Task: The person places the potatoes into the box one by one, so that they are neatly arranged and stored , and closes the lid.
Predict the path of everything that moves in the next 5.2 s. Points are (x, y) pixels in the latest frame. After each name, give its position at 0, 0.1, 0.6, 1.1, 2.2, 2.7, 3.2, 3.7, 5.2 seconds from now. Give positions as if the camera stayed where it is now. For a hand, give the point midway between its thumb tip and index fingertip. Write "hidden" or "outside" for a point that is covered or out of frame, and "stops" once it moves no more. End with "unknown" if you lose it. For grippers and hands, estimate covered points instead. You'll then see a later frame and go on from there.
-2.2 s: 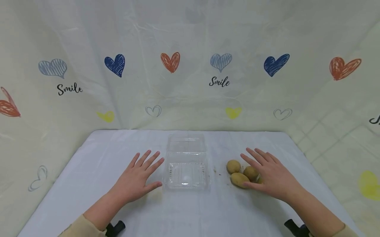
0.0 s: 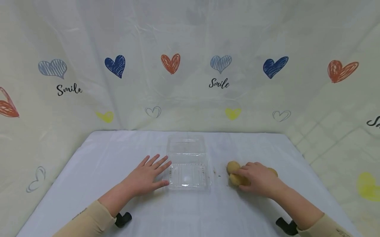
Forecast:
long oval potato: (239, 179) (239, 177) (225, 170) (200, 168) (190, 177) (178, 179) stops
right hand: (242, 181) (242, 178) (226, 172) (202, 171) (194, 175) (182, 179) (182, 179) (186, 174) (236, 166)

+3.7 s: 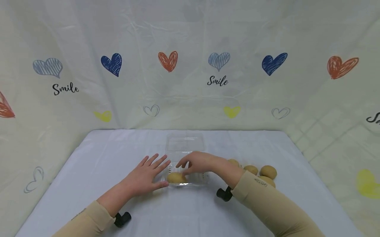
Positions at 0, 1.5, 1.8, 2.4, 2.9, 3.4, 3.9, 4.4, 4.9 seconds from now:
small round potato: (233, 165) (233, 165) (232, 167) (232, 165) (224, 156) (203, 158) (193, 168) (191, 168) (189, 167)
right hand: (185, 173) (235, 165) (235, 168) (234, 167) (227, 159) (206, 161) (196, 170) stops

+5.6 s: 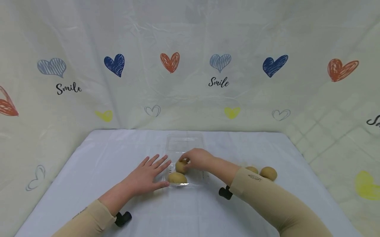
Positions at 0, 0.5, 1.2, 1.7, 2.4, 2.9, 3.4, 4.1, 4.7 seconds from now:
right hand: (187, 167) (182, 166) (180, 165) (183, 166) (181, 166) (184, 164) (202, 158) (246, 166) (254, 174)

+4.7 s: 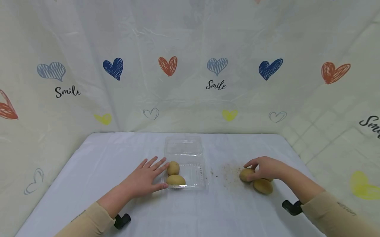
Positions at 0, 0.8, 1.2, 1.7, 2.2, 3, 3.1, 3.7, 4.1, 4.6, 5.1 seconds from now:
darker egg-shaped potato: (248, 175) (246, 174) (242, 165) (221, 159) (196, 164) (186, 171) stops
right hand: (252, 175) (250, 174) (245, 167) (224, 161) (200, 166) (191, 173) (191, 173) (192, 170) (191, 170) (190, 168) (198, 163)

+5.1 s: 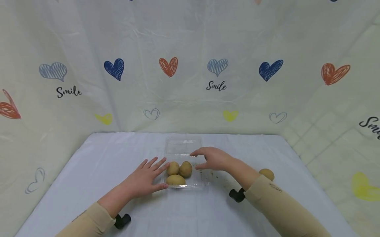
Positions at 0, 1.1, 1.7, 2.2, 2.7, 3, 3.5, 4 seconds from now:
oval potato: (263, 186) (263, 186) (263, 187) (262, 187) (258, 184) (249, 177) (218, 169) (199, 173)
right hand: (198, 163) (252, 175) (268, 187) (264, 191) (260, 186) (249, 179) (220, 172) (201, 175)

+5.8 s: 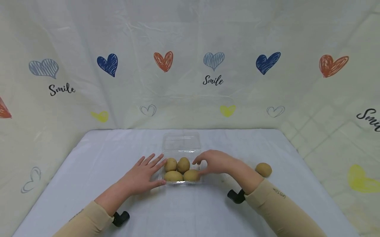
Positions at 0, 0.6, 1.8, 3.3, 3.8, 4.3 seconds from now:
round brown potato: (264, 170) (264, 170) (264, 170) (244, 163) (219, 157) (200, 159)
right hand: (201, 172) (215, 167) (268, 169) (249, 165) (223, 159) (205, 161)

